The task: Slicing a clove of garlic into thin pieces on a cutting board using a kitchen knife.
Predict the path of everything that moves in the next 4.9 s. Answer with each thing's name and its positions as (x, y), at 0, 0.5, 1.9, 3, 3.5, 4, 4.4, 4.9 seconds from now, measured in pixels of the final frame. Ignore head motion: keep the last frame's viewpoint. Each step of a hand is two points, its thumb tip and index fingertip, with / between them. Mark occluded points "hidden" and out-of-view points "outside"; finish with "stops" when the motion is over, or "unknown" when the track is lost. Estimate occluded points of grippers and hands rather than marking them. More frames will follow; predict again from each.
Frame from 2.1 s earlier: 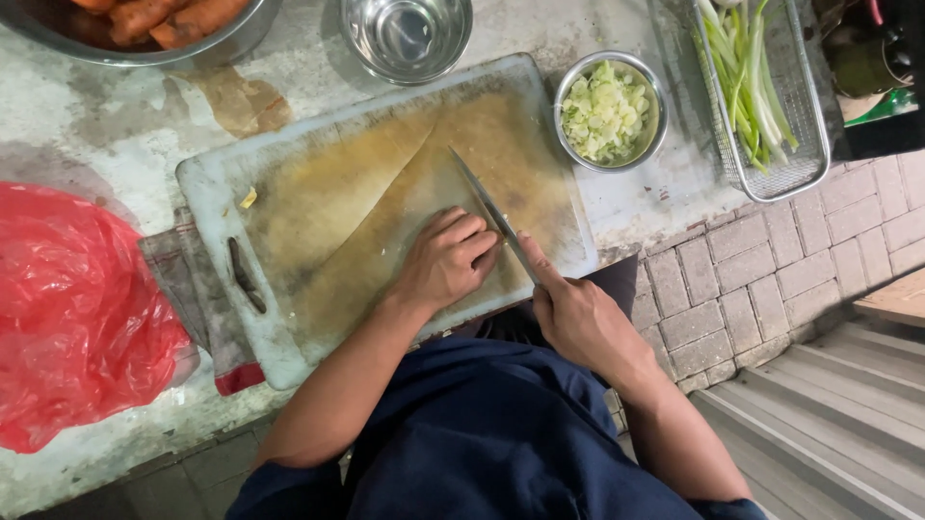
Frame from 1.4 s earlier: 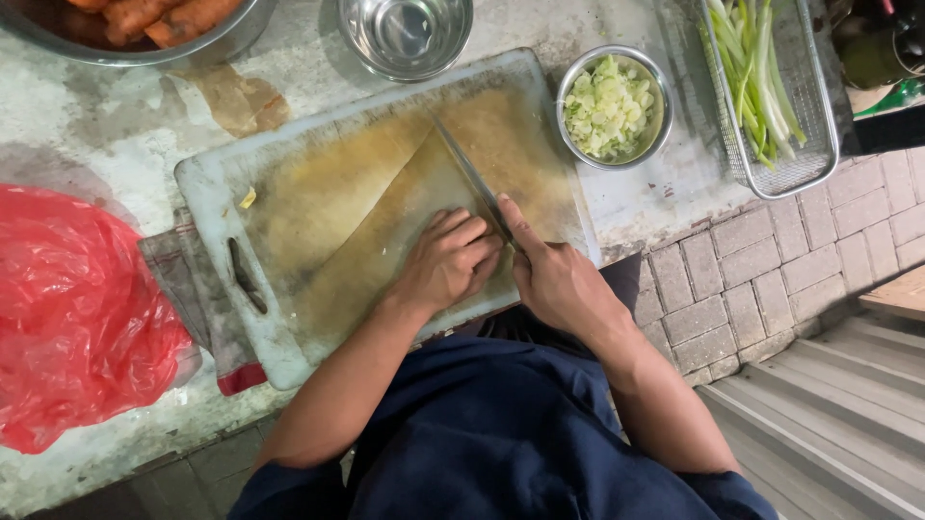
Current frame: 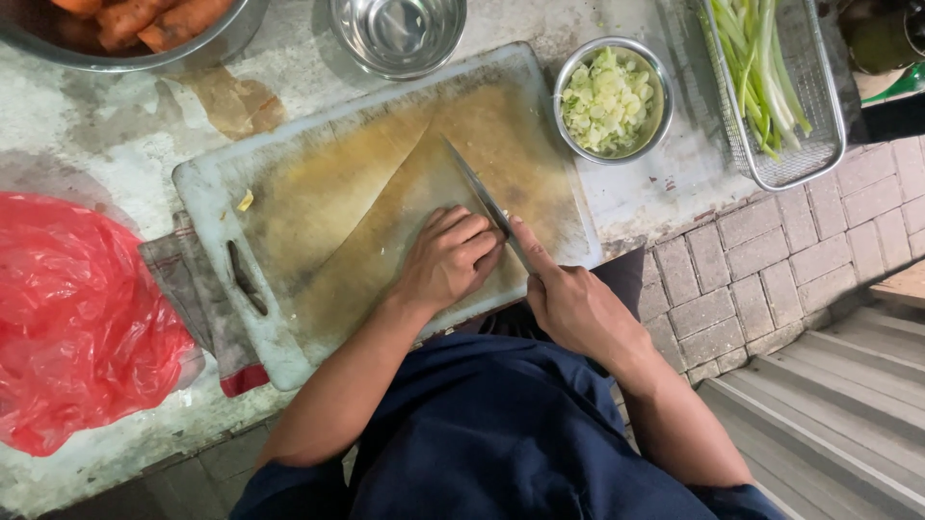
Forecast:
kitchen knife with black handle: (503, 224) (488, 203) (495, 212) (503, 220) (506, 224) (490, 205) (482, 195) (504, 221)
right hand: (541, 284)/(514, 218) (525, 270)/(499, 199) (538, 279)/(508, 209) (545, 285)/(515, 215) (545, 287)/(516, 219) (529, 267)/(502, 199) (523, 263)/(499, 193) (544, 287)/(515, 217)

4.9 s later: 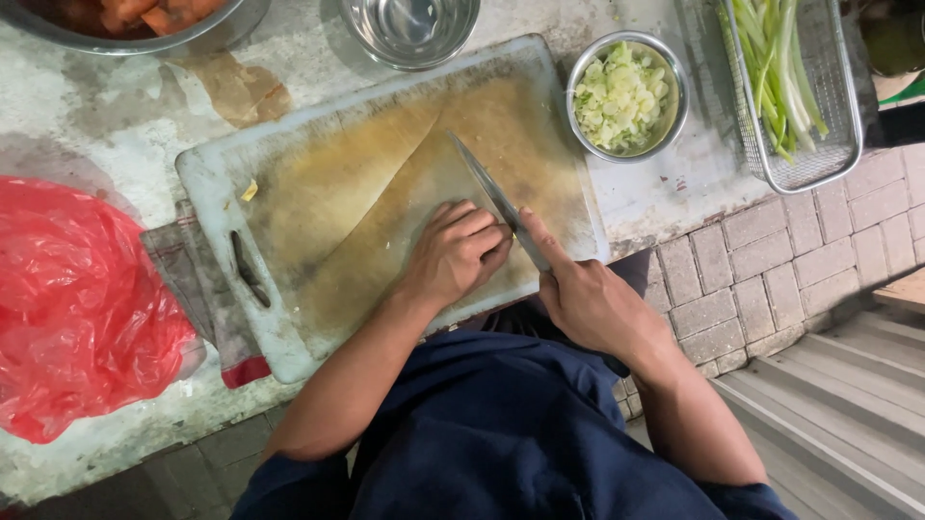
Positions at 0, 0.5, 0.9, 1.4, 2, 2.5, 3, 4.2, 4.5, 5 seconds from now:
kitchen knife with black handle: (513, 218) (507, 213) (492, 191) (497, 199) (512, 218) (500, 204) (486, 184) (511, 217) (499, 204) (504, 211)
left hand: (508, 232)/(488, 254) (507, 233)/(487, 254) (512, 242)/(491, 254) (504, 241)/(497, 248) (506, 237)/(487, 254) (507, 238)/(488, 252) (508, 240)/(506, 235) (506, 231)/(489, 250) stops
right hand: (553, 286)/(525, 214) (547, 281)/(520, 211) (532, 263)/(507, 189) (540, 268)/(509, 193) (550, 285)/(522, 212) (539, 269)/(513, 196) (529, 254)/(503, 179) (548, 282)/(520, 213) (539, 268)/(512, 195) (543, 283)/(524, 226)

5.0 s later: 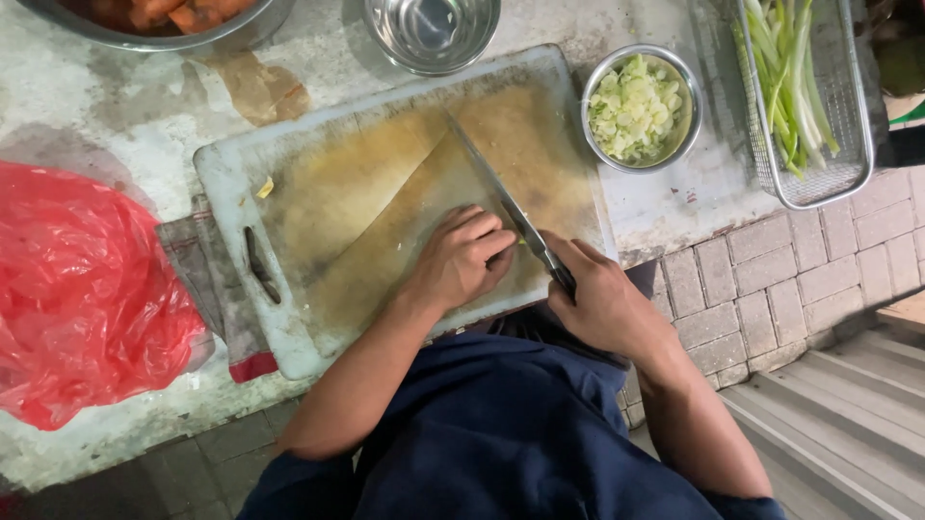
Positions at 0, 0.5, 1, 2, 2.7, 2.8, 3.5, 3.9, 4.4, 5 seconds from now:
kitchen knife with black handle: (517, 217) (520, 227) (525, 242) (527, 265) (513, 231) (516, 234) (526, 267) (518, 253) (501, 210) (524, 262)
right hand: (554, 289)/(536, 232) (561, 312)/(559, 259) (565, 320)/(561, 270) (573, 359)/(549, 296) (546, 316)/(526, 255) (551, 323)/(531, 262) (572, 366)/(547, 299) (562, 346)/(539, 281) (532, 297)/(514, 233) (565, 359)/(542, 292)

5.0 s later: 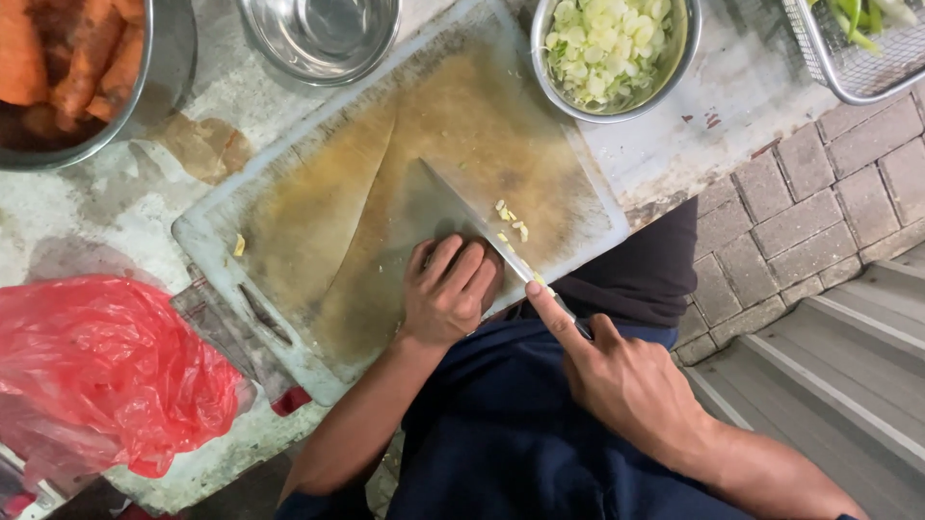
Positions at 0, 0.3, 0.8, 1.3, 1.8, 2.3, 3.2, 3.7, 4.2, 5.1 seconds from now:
kitchen knife with black handle: (510, 257) (510, 255) (477, 222) (493, 230) (522, 262) (517, 259) (493, 231) (525, 263) (487, 227) (518, 252)
left hand: (475, 264)/(478, 275) (472, 259)/(478, 272) (487, 258)/(479, 267) (493, 241)/(488, 246) (465, 244)/(473, 259) (463, 243)/(482, 243) (491, 253)/(478, 259) (464, 235)/(477, 249) (479, 235)/(476, 251) (468, 230)/(472, 256)
right hand: (576, 354)/(535, 289) (578, 353)/(536, 290) (534, 308)/(499, 251) (552, 314)/(514, 248) (594, 357)/(553, 289) (584, 349)/(546, 287) (563, 309)/(517, 241) (589, 354)/(558, 288) (548, 306)/(514, 247) (580, 341)/(549, 271)

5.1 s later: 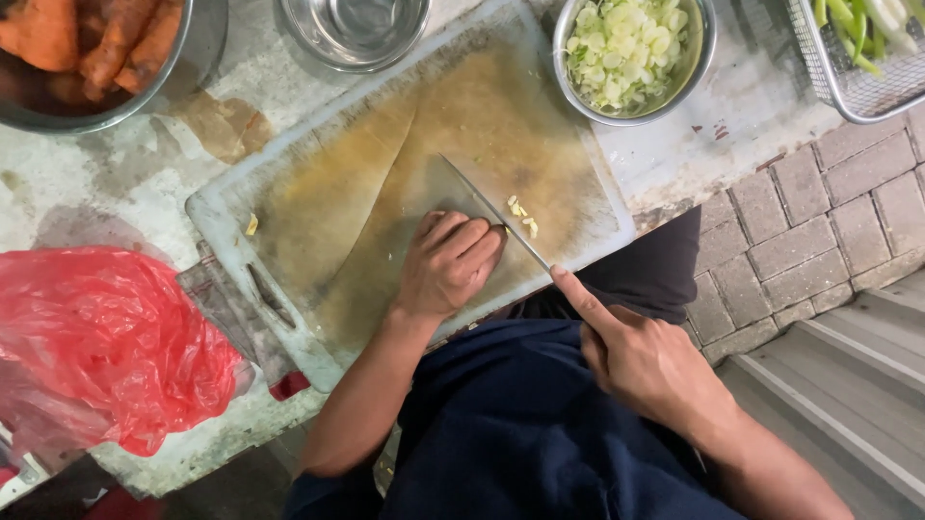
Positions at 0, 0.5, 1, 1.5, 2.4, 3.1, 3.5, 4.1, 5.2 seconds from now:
kitchen knife with black handle: (530, 248) (503, 220) (478, 198) (515, 243) (470, 193) (507, 237) (498, 224) (464, 193) (482, 211)
left hand: (484, 223)/(486, 248) (495, 226)/(487, 245) (506, 247)/(481, 260) (498, 236)/(481, 253) (497, 240)/(477, 256) (489, 230)/(476, 251) (488, 229)/(478, 247) (498, 240)/(481, 245) (488, 227)/(472, 252)
right hand: (588, 339)/(560, 269) (559, 303)/(530, 238) (541, 275)/(501, 208) (575, 327)/(542, 258) (533, 273)/(498, 208) (568, 323)/(535, 254) (553, 302)/(523, 239) (530, 276)/(493, 209) (542, 290)/(509, 226)

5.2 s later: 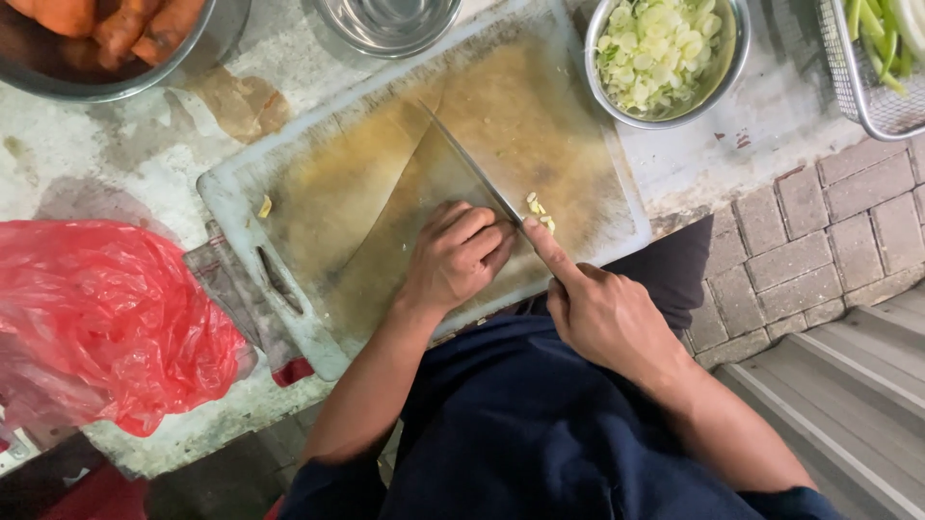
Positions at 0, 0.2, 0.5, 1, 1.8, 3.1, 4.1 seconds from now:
kitchen knife with black handle: (506, 207) (493, 193) (497, 195) (536, 244) (490, 188) (491, 192) (497, 205)
left hand: (512, 223)/(494, 247) (516, 233)/(503, 243) (512, 237)/(502, 241) (509, 230)/(495, 248) (509, 232)/(497, 249) (511, 233)/(492, 252) (507, 236)/(486, 266)
right hand: (562, 289)/(533, 223) (555, 277)/(522, 206) (554, 279)/(523, 207) (592, 326)/(562, 254) (548, 276)/(518, 205) (549, 282)/(517, 206) (549, 290)/(519, 216)

